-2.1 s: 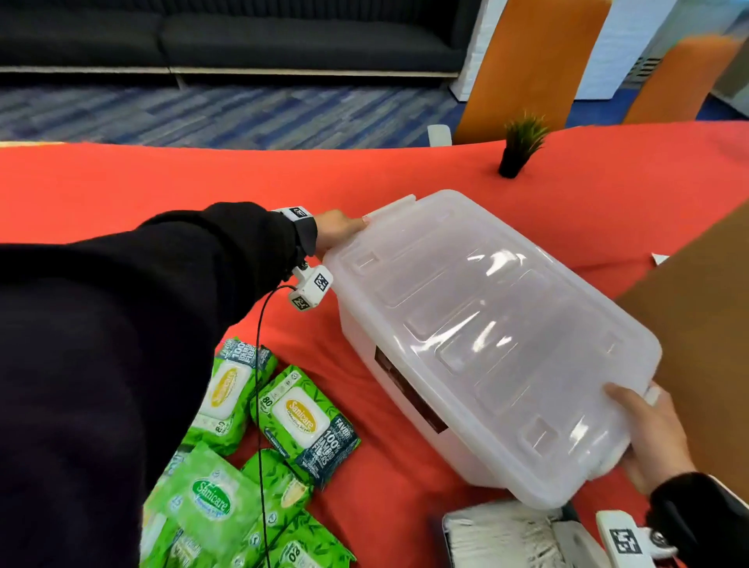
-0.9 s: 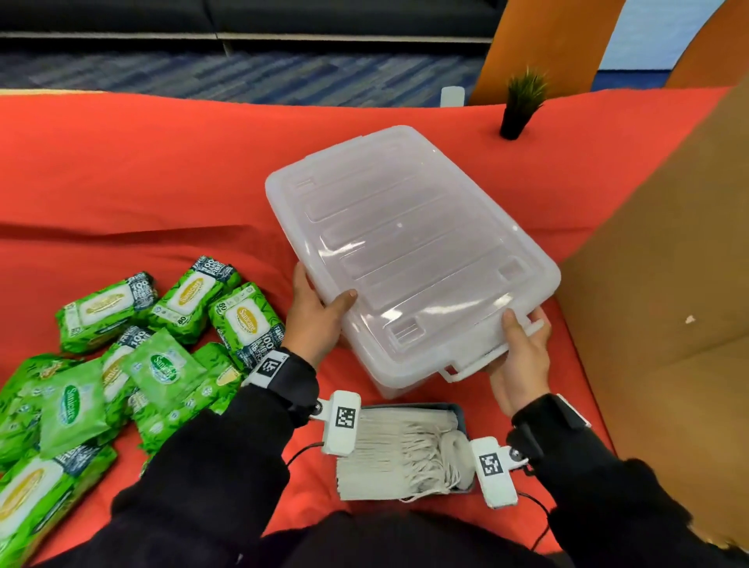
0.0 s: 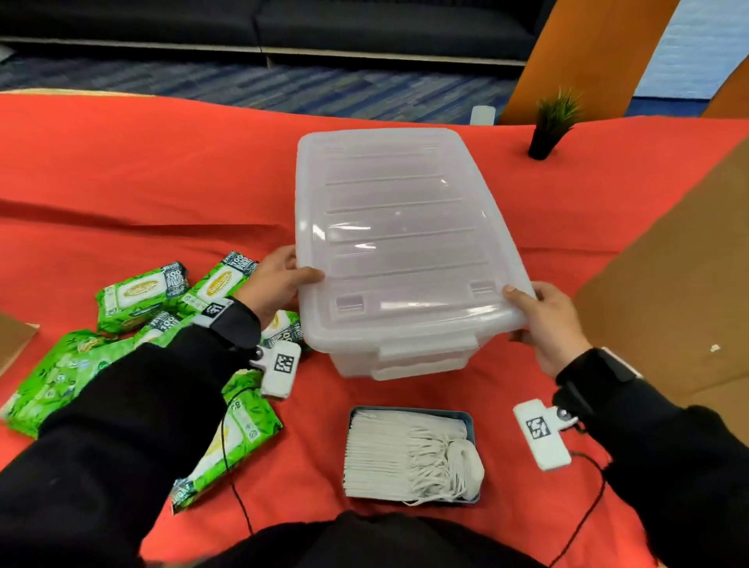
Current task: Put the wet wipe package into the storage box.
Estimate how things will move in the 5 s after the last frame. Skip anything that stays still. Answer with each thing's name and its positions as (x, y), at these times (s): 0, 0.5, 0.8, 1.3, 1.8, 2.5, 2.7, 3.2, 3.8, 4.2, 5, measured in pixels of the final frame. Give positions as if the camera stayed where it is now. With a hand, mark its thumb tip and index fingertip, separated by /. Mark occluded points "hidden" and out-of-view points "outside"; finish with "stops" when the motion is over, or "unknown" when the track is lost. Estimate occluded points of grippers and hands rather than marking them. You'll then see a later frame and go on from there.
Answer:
clear plastic storage box: (404, 281) (386, 275) stops
clear plastic box lid: (404, 234) (391, 246) (465, 230) (490, 272) (403, 180) stops
large green wet wipe pack: (228, 445) (228, 445) (228, 445) (228, 445) (228, 445) (227, 443) (231, 444) (203, 402) (134, 326) (143, 328) (93, 210)
large green wet wipe pack: (283, 328) (283, 328) (283, 328) (283, 328) (283, 328) (283, 328) (283, 328) (283, 328) (262, 336) (289, 329) (154, 190)
left hand: (322, 277)/(323, 258) (300, 263)/(298, 259) (417, 199)/(430, 187) (498, 264)/(481, 244) (347, 257)/(354, 247) (203, 438)/(198, 418) (205, 460)/(196, 431) (171, 402)/(182, 375) (118, 333)/(111, 319) (115, 330)/(128, 318) (82, 214)/(118, 218)
right hand: (507, 287)/(509, 286) (490, 317)/(488, 317) (523, 344)/(521, 345) (512, 383)/(505, 380) (577, 299)/(574, 289) (236, 432)/(266, 427) (209, 433)/(252, 430) (225, 386)/(230, 390) (223, 332)/(231, 327) (257, 316)/(267, 312) (156, 198)/(149, 171)

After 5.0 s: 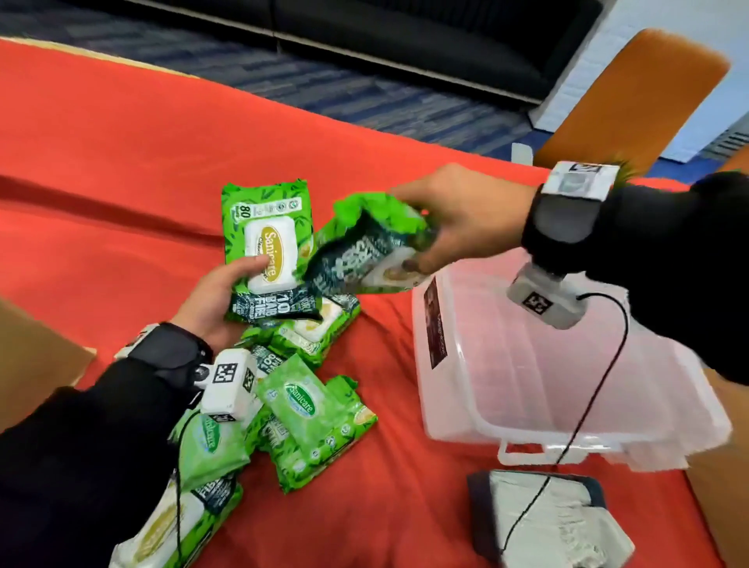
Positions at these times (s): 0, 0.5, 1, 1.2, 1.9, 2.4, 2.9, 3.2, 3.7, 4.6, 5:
large green wet wipe pack: (270, 252) (419, 228) (439, 262) (451, 251) (505, 274) (491, 289) (497, 284) stops
large green wet wipe pack: (369, 246) (502, 255) (483, 269) (491, 268) (490, 263) stops
large green wet wipe pack: (316, 326) (316, 326) (316, 326) (316, 326) (316, 326) (316, 326) (316, 326) (316, 326) (316, 326) (318, 314) (338, 258)
large green wet wipe pack: (252, 381) (252, 381) (252, 381) (252, 381) (252, 381) (252, 381) (252, 381) (252, 381) (263, 383) (259, 348) (250, 290)
small light green wipe packet: (301, 401) (301, 401) (301, 401) (301, 401) (301, 401) (301, 401) (301, 401) (305, 403) (300, 440) (313, 418) (313, 418)
left hand: (278, 263)/(285, 259) (413, 249)/(398, 224) (432, 282)/(420, 248) (445, 272)/(429, 238) (479, 289)/(450, 226) (458, 302)/(447, 240) (320, 363)/(313, 354) (305, 459)/(308, 382) (270, 404)/(272, 398) (263, 358)/(229, 325) (252, 280)/(261, 278)
right hand: (408, 268)/(389, 231) (510, 262)/(504, 238) (503, 273)/(493, 251) (497, 262)/(507, 244) (513, 281)/(512, 257) (503, 291)/(498, 256) (464, 241)/(461, 228) (339, 371)/(333, 349) (334, 451)/(352, 408) (305, 323)/(329, 327) (328, 263)/(341, 252)

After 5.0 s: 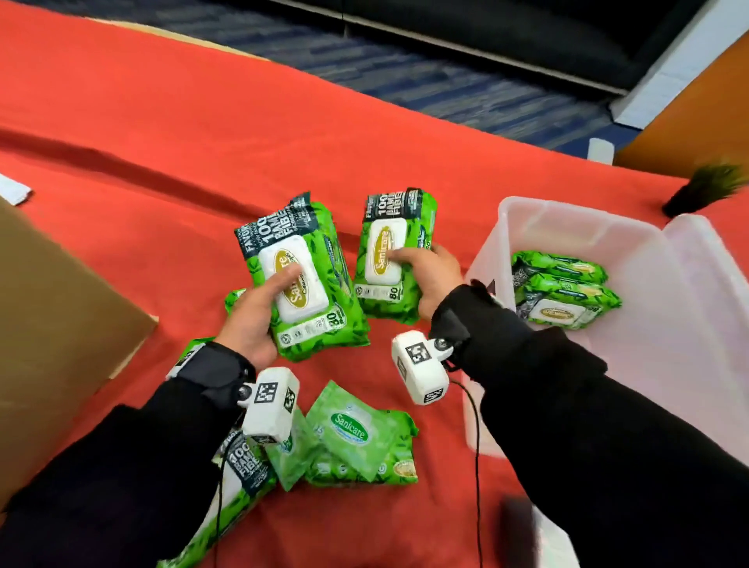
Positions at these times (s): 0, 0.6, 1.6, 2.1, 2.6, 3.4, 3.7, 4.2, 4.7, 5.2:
large green wet wipe pack: (393, 254) (576, 300) (569, 309) stops
large green wet wipe pack: (302, 279) (402, 279) (550, 278) (561, 344) (562, 347) (577, 344) stops
large green wet wipe pack: (192, 383) (192, 383) (192, 383) (192, 383) (192, 383) (212, 381) (275, 386) (348, 388) (436, 379) (589, 335)
large green wet wipe pack: (222, 492) (222, 492) (222, 492) (222, 492) (222, 492) (222, 492) (222, 492) (208, 502) (237, 459) (324, 361)
small light green wipe packet: (350, 429) (350, 429) (350, 429) (350, 429) (361, 405) (372, 383) (409, 364) stops
left hand: (306, 270)/(313, 268) (394, 266)/(419, 263) (552, 256)/(531, 249) (523, 365)/(499, 285) (492, 339)/(473, 301) (232, 411)/(177, 350) (268, 386)/(296, 393) (234, 489)/(214, 425) (245, 483)/(251, 451) (311, 332)/(335, 335)
right hand: (382, 258)/(396, 247) (587, 313)/(577, 275) (578, 267)/(554, 253) (554, 363)/(553, 311) (544, 325)/(559, 297) (374, 424)/(370, 368) (318, 378)/(327, 373) (340, 389)/(355, 372) (435, 371)/(427, 355) (606, 355)/(590, 296)

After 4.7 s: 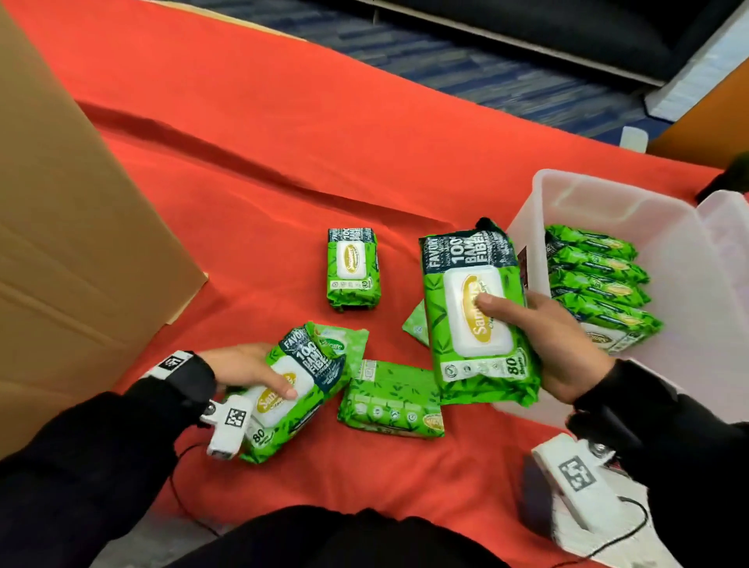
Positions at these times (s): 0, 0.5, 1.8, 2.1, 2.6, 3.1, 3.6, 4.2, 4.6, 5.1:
large green wet wipe pack: (477, 319) (620, 298) (604, 346) stops
large green wet wipe pack: (287, 392) (375, 305) (693, 325) (720, 346) (659, 376) (612, 384) (614, 377) stops
large green wet wipe pack: (393, 399) (393, 399) (393, 399) (393, 399) (393, 399) (393, 399) (393, 399) (399, 399) (400, 346) (456, 363)
left hand: (299, 406)/(300, 385) (363, 276)/(381, 284) (677, 290)/(581, 195) (665, 354)/(703, 298) (628, 385)/(627, 343) (629, 397)/(620, 357) (428, 375)/(423, 330) (381, 440)/(395, 359) (397, 386)/(415, 365) (446, 372)/(436, 332)
right hand: (480, 307)/(469, 299) (635, 316)/(622, 263) (673, 350)/(706, 305) (717, 365)/(746, 320) (721, 366)/(739, 344) (713, 368)/(720, 353) (484, 385)/(484, 362) (413, 425)/(412, 359) (426, 352)/(416, 337) (485, 363)/(474, 335)

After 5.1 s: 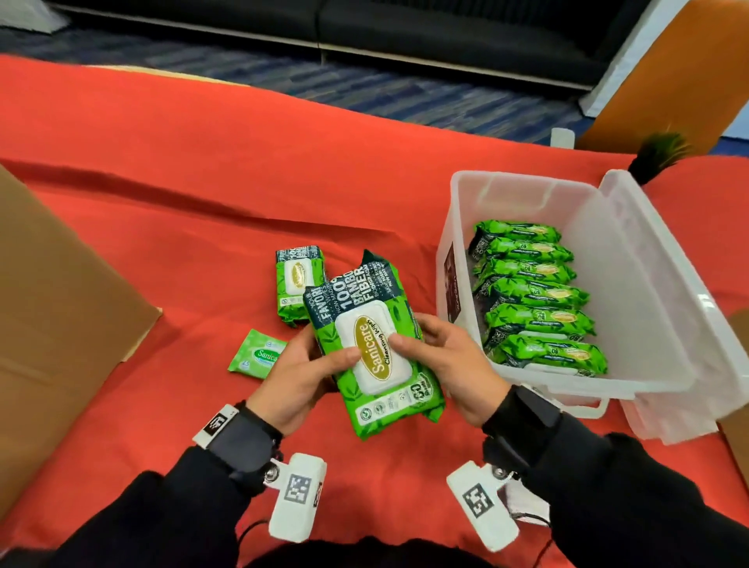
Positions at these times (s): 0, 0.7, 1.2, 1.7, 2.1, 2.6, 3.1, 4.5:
large green wet wipe pack: (374, 348) (566, 304) (562, 338) (558, 366) stops
left hand: (362, 356)/(358, 323) (555, 306)/(547, 264) unknown
right hand: (392, 341)/(389, 320) (656, 298)/(657, 306) (658, 326)/(640, 337) (611, 314)/(614, 333) (612, 314)/(613, 332) (589, 330)/(603, 345) (578, 344)/(591, 356) (568, 352)/(595, 373)

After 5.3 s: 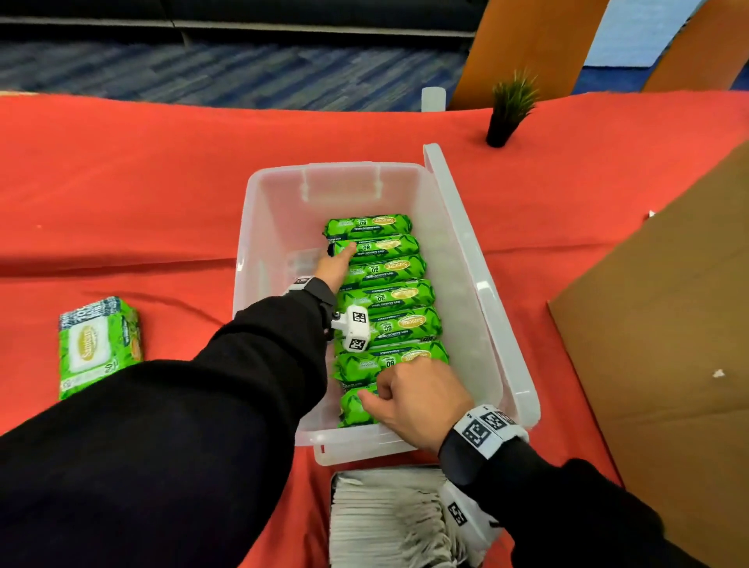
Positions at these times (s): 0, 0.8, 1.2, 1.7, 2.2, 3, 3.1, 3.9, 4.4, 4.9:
large green wet wipe pack: (99, 345) (99, 345) (99, 345) (77, 348) (59, 329) (309, 245) (309, 246) (314, 264) (285, 286) (285, 286)
small light green wipe packet: (45, 458) (45, 458) (45, 458) (45, 458) (45, 458) (45, 458) (45, 458) (45, 458) (45, 458) (62, 467)
left hand: (363, 240)/(339, 252) (339, 286)/(333, 260) (85, 348)/(60, 338) (139, 344)/(62, 321) (91, 348)/(61, 293) (331, 257)/(320, 221) (328, 262)/(318, 232) (309, 254)/(312, 248) (43, 426)/(72, 387) (36, 492)/(72, 425)
right hand: (358, 391)/(395, 402) (356, 385)/(400, 404) (250, 376)/(256, 394) (90, 401)/(83, 402) (122, 341)/(144, 326) (391, 314)/(392, 319) (390, 314)/(391, 317) (388, 319)/(385, 319) (172, 396)/(158, 386) (182, 403)/(206, 367)

